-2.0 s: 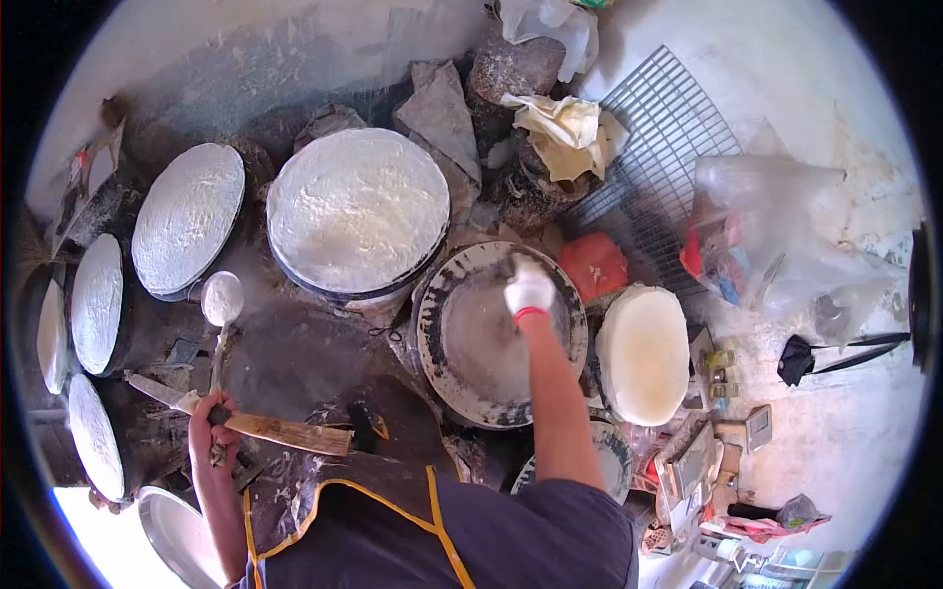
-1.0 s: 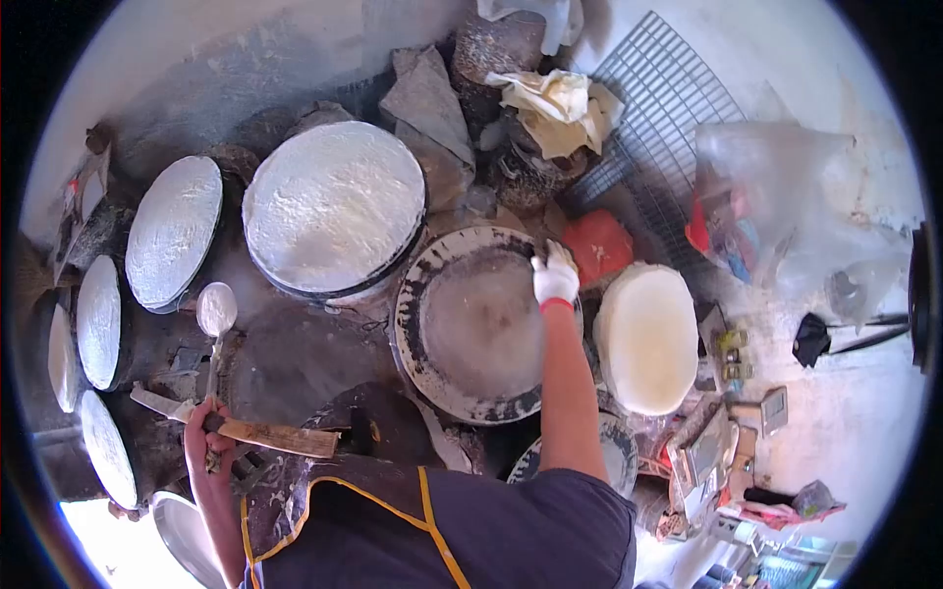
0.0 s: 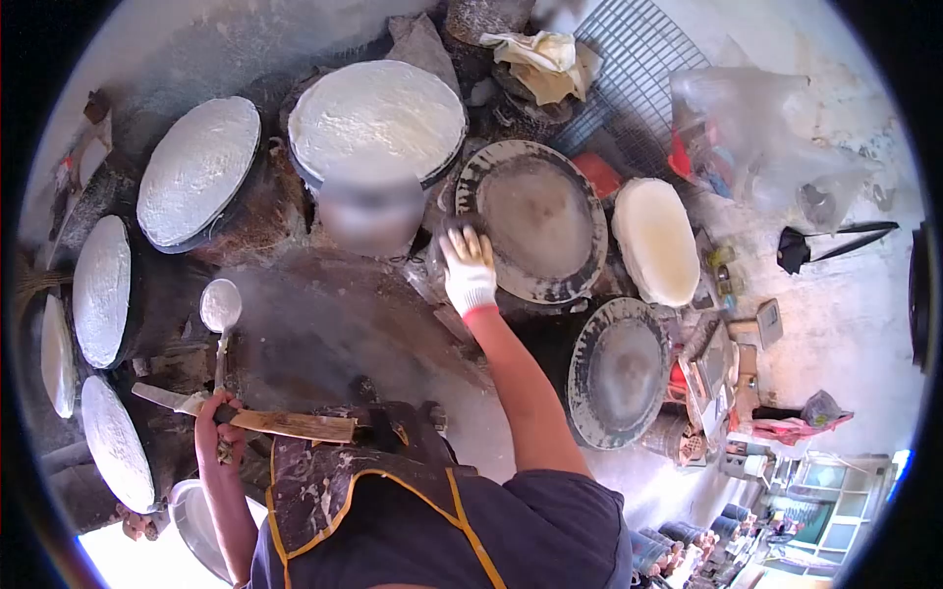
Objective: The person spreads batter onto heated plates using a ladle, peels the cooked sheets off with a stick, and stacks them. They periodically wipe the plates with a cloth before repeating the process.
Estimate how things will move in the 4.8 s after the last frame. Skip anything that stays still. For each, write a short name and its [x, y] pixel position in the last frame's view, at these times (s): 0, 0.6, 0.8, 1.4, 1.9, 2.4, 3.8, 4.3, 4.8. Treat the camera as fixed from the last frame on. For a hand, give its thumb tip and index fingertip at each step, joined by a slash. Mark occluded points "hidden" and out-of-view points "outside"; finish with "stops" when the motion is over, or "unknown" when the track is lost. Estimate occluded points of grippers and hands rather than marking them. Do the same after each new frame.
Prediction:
long-handled metal ladle: [222, 346] [283, 365] [308, 376] [379, 327] [429, 354] [458, 375] [438, 429] [394, 437] [269, 447]
long wooden-handled batter spreader: [245, 420] [309, 437] [336, 457] [379, 409] [427, 431] [455, 447] [437, 491] [400, 504] [298, 495]
flat dark wiping pad: [460, 236] [499, 189] [552, 180] [549, 325] [626, 301] [673, 354] [658, 395] [641, 353] [530, 381]
left hand: [216, 392]/[223, 396] [278, 412]/[286, 417] [303, 430]/[313, 435] [356, 374]/[363, 381] [407, 398]/[415, 404] [438, 420]/[446, 426] [415, 467]/[426, 471] [375, 480]/[385, 482] [274, 479]/[277, 482]
right hand: [451, 262]/[448, 241] [491, 209]/[496, 186] [547, 181]/[555, 170] [561, 348]/[571, 327] [620, 311]/[628, 296] [670, 357]/[678, 350] [651, 402]/[664, 394] [636, 360]/[645, 352] [524, 402]/[534, 385]

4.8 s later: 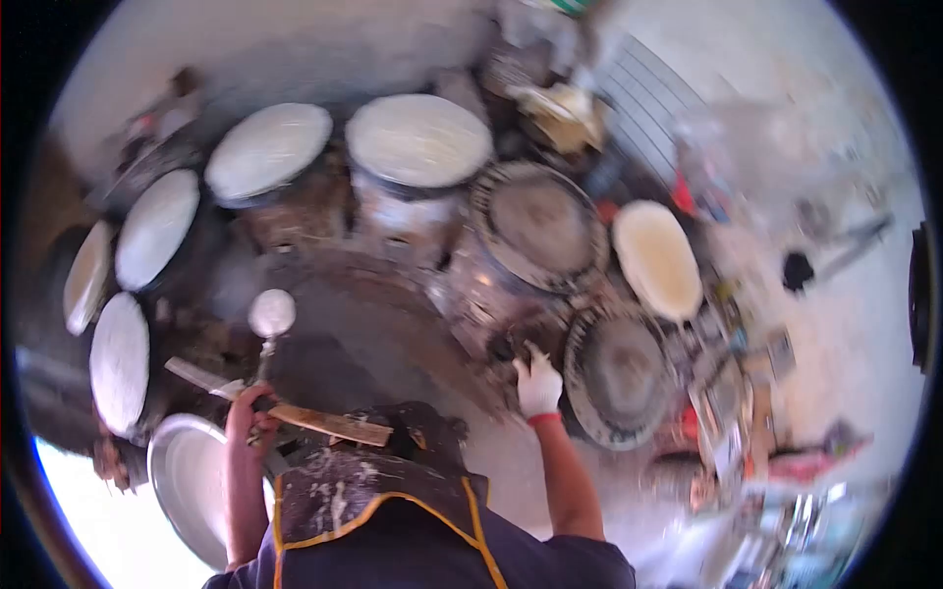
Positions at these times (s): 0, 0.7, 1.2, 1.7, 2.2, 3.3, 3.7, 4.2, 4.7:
long-handled metal ladle: [267, 350] [156, 326] [131, 294] [145, 344] [134, 331] [434, 275] [504, 257] [494, 261] [452, 264]
long wooden-handled batter spreader: [277, 409] [185, 355] [155, 296] [172, 342] [162, 351] [418, 332] [485, 323] [477, 327] [440, 324]
flat dark wiping pad: [528, 350] [250, 225] [160, 119] stops
ragged dark gray cloth: hidden [139, 152] [139, 152] [135, 158] [216, 171] [667, 368] [642, 395] [662, 396] [601, 385]
left hand: [260, 385]/[261, 390] [165, 354]/[170, 352] [138, 309]/[141, 298] [160, 357]/[159, 347] [146, 353]/[148, 351] [405, 295]/[413, 301] [478, 280]/[482, 287] [470, 285]/[473, 293] [427, 287]/[432, 294]
right hand: [520, 361]/[531, 348] [258, 225]/[257, 217] [163, 124]/[161, 114] [140, 154]/[137, 154] [229, 162]/[230, 160] [652, 367]/[674, 361] [619, 401]/[639, 381] [649, 398]/[673, 395] [582, 399]/[599, 372]

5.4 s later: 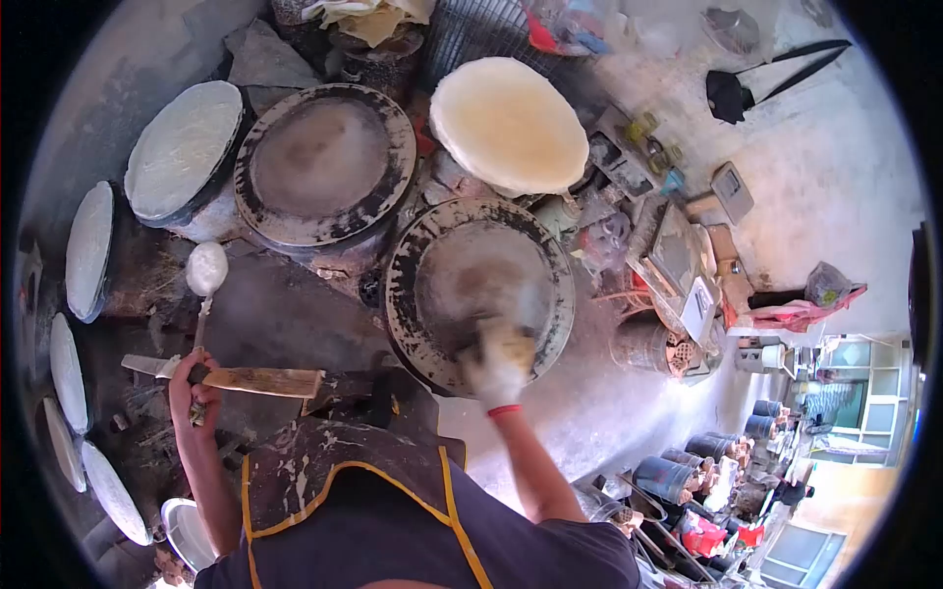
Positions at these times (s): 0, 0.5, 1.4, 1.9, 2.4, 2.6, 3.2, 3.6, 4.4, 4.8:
long-handled metal ladle: [203, 312] [172, 300] [119, 295] [117, 276] [115, 286] [113, 286] [106, 308] [108, 315] [96, 351] [101, 405]
long wooden-handled batter spreader: [221, 378] [184, 358] [136, 336] [130, 321] [129, 325] [129, 329] [119, 350] [122, 354] [117, 389] [131, 422]
ragged dark gray cloth: [492, 340] [474, 368] [237, 138] [307, 78] [255, 98] [299, 100] [290, 180] [360, 119] [320, 120] [179, 268]
left hand: [192, 351]/[198, 354] [160, 330]/[166, 335] [116, 326]/[120, 324] [113, 311]/[117, 310] [113, 318]/[117, 318] [109, 321]/[114, 321] [103, 335]/[107, 337] [105, 343]/[109, 344] [100, 380]/[103, 381] [117, 422]/[120, 421]
right hand: [466, 357]/[486, 322] [463, 373]/[497, 356] [229, 172]/[231, 142] [301, 86]/[328, 66] [251, 120]/[267, 95] [297, 109]/[320, 87] [286, 191]/[309, 161] [360, 124]/[388, 105] [329, 124]/[350, 111] [194, 261]/[196, 253]

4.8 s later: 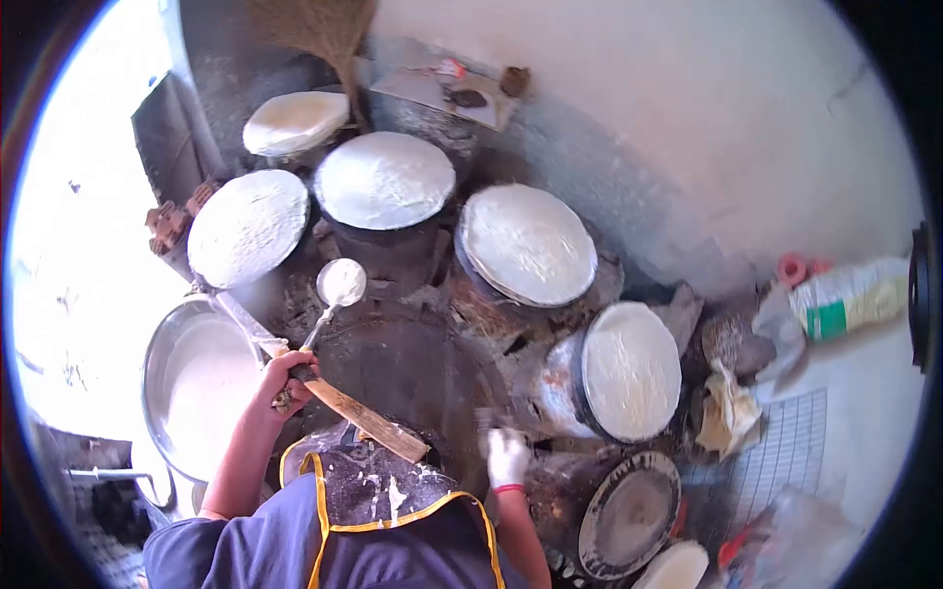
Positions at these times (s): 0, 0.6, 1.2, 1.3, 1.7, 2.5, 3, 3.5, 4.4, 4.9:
long-handled metal ladle: [323, 320] [191, 340] [199, 352] [199, 364] [167, 484] [230, 499] hidden [177, 524] outside outside
long wooden-handled batter spreader: [314, 386] [217, 386] [229, 388] [241, 388] [187, 518] [228, 477] [67, 436] [243, 513] outside outside
ragged dark gray cloth: [495, 427] [402, 161] [407, 64] [407, 64] [407, 64] hidden hidden hidden hidden hidden
left hand: [306, 353]/[309, 362] [195, 374]/[200, 377] [208, 385]/[218, 386] [208, 400]/[216, 400] [191, 509]/[203, 510] [253, 530]/[254, 532] unknown
right hand: [500, 434]/[506, 429] [411, 179]/[415, 172] [342, 125]/[342, 121] [275, 182]/[269, 187] [203, 503]/[186, 488] [233, 485]/[243, 482] [73, 450]/[94, 481] [263, 544]/[261, 520] outside outside

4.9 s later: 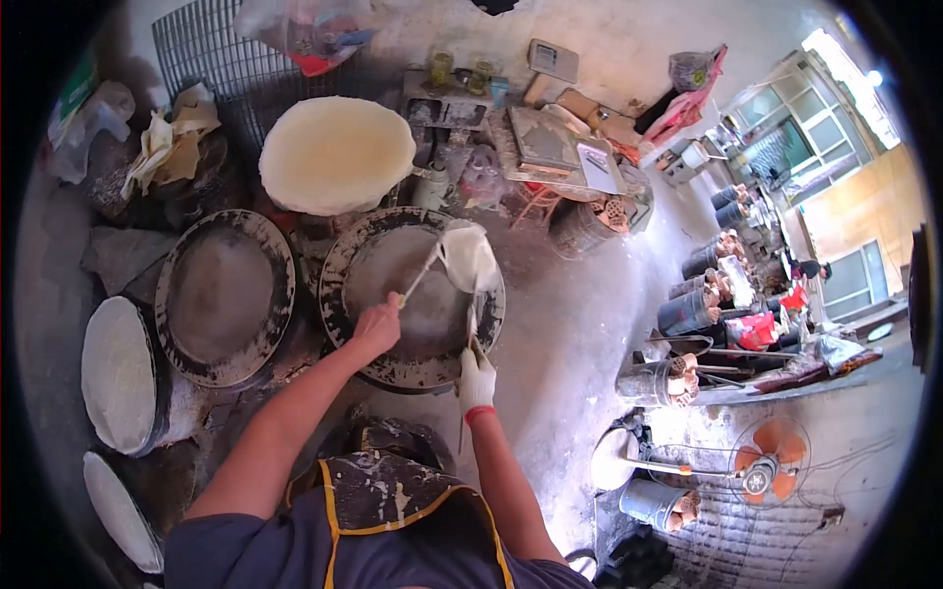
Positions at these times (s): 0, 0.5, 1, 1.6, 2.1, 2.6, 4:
long-handled metal ladle: [432, 261] [386, 248] [344, 269] [304, 316] [252, 300] [259, 395] [265, 473]
long wooden-handled batter spreader: [471, 342] [473, 341] [431, 313] [465, 322] [425, 290] [462, 337] [490, 381]
left hand: [392, 317]/[391, 306] [343, 304]/[346, 278] [288, 322]/[304, 291] [269, 390]/[270, 360] [293, 384]/[293, 377] [316, 449]/[309, 442] [301, 519]/[296, 506]
right hand: [474, 356]/[476, 343] [464, 349]/[466, 338] [438, 319]/[437, 311] [459, 322]/[454, 317] [444, 303]/[439, 304] [480, 325]/[477, 333] [492, 402]/[483, 406]

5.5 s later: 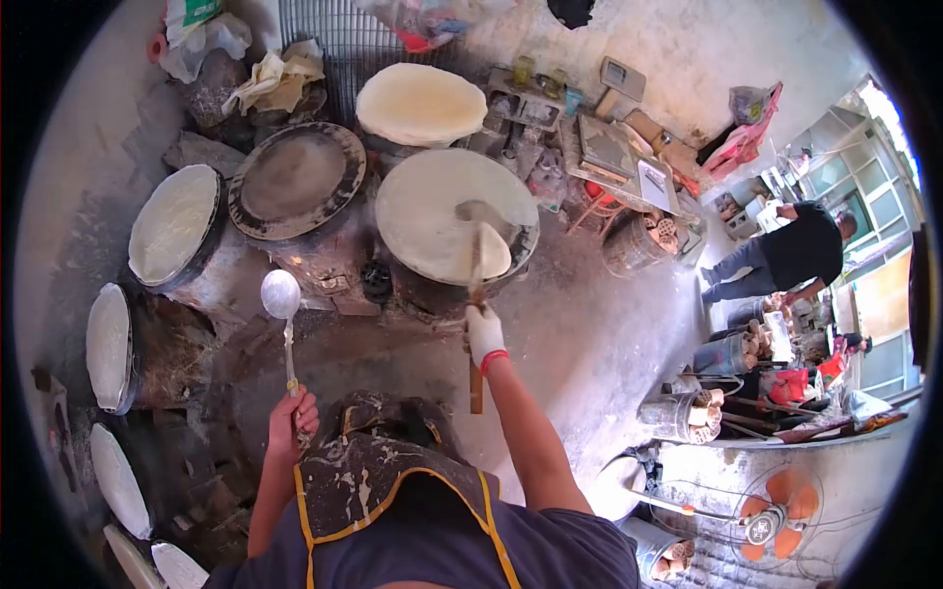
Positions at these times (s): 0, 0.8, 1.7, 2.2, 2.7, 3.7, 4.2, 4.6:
long-handled metal ladle: [289, 342] [360, 323] [354, 292] [392, 299] [410, 254] [305, 144] [301, 145] [274, 142]
long wooden-handled batter spreader: [476, 302] [486, 325] [519, 268] [511, 257] [519, 289] [449, 245] [341, 195] [319, 187]
left hand: [297, 392]/[301, 393] [359, 375]/[362, 374] [341, 344]/[346, 340] [376, 345]/[382, 348] [418, 294]/[410, 298] [307, 203]/[305, 205] [280, 187]/[281, 182] [250, 182]/[252, 172]
right hand: [465, 314]/[462, 314] [505, 336]/[505, 332] [516, 275]/[519, 267] [512, 262]/[509, 259] [512, 299]/[502, 305] [451, 256]/[451, 248] [333, 206]/[347, 200] [310, 191]/[324, 187]

